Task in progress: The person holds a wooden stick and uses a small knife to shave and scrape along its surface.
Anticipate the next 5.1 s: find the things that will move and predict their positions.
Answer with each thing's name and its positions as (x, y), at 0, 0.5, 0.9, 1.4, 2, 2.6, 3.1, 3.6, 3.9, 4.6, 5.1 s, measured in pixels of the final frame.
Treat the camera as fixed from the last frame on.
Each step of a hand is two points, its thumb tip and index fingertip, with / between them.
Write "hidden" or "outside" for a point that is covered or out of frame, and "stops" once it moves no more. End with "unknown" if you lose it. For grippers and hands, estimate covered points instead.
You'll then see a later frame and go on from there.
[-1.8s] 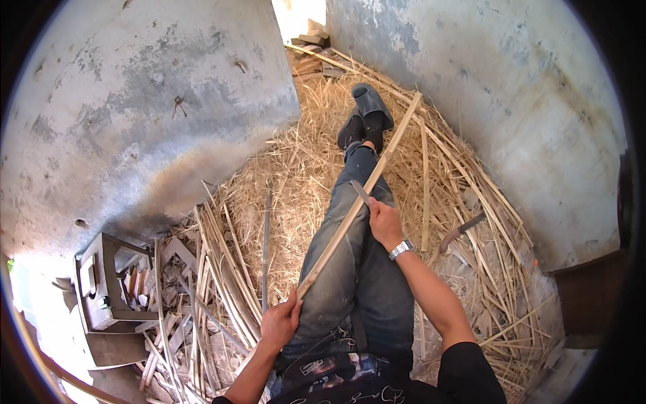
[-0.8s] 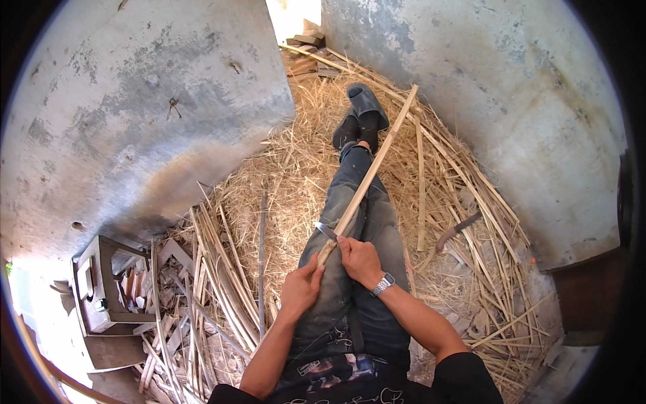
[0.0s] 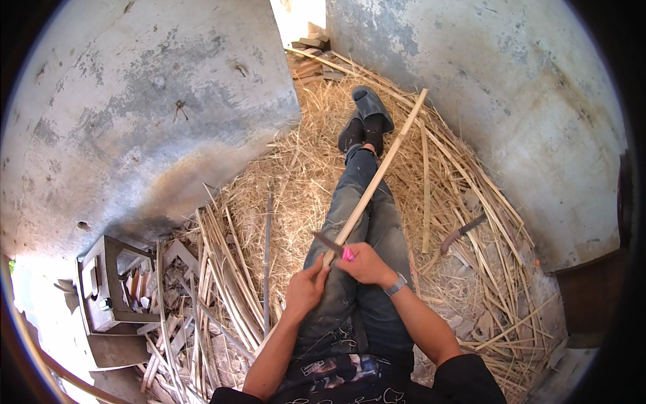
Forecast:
long bamboo strip: (372, 187) (372, 199) (367, 199) (371, 192) (369, 192) (366, 193) (368, 195) (356, 212) (360, 205) (356, 219) (357, 219)
small knife with pink handle: (340, 250) (398, 202) (360, 217) (326, 271) (350, 231) (330, 265) (363, 224) (372, 197) (339, 244) (367, 214) (376, 197)
left hand: (327, 269)/(323, 256) (299, 292)/(307, 287) (303, 293)/(312, 288) (311, 281)/(320, 281) (307, 279)/(308, 291) (305, 278)/(318, 279) (306, 280)/(318, 287) (272, 315)/(286, 313) (281, 305)/(294, 305) (263, 318)/(274, 321) (255, 320)/(256, 332)
right hand: (339, 256)/(347, 260) (395, 203)/(400, 217) (365, 215)/(370, 230) (330, 270)/(341, 282) (349, 237)/(359, 249) (335, 261)/(347, 271) (365, 223)/(369, 237) (377, 197)/(380, 212) (343, 239)/(352, 252) (371, 214)/(374, 224) (376, 199)/(384, 208)

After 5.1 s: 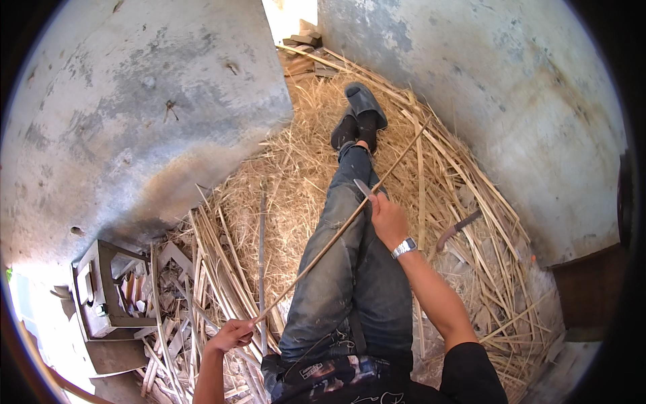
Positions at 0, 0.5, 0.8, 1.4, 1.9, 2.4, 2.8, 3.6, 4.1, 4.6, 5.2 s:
long bamboo strip: (351, 218) (347, 217) (346, 220) (357, 207) (358, 200) (358, 199) (362, 200) (359, 204) (371, 191) (391, 165) (369, 169)
small knife with pink handle: (370, 196) (349, 212) (351, 213) (368, 200) (330, 258) (347, 233) (361, 218) (372, 204) (391, 193) (411, 162) (382, 161)
left hand: (251, 323)/(253, 335) (259, 324)/(272, 327) (260, 322)/(272, 324) (280, 306)/(292, 308) (292, 295)/(306, 294) (300, 281)/(316, 283) (296, 298)/(300, 288) (288, 311)/(289, 300) (304, 297)/(304, 285) (309, 304)/(313, 285) (325, 288)/(327, 256)
right hand: (371, 198)/(379, 206) (358, 210)/(364, 216) (354, 215)/(362, 220) (362, 207)/(369, 212) (336, 261)/(344, 262) (344, 240)/(351, 245) (362, 218)/(370, 229) (364, 215)/(371, 224) (383, 193)/(385, 203) (392, 160)/(385, 153) (377, 168)/(376, 181)

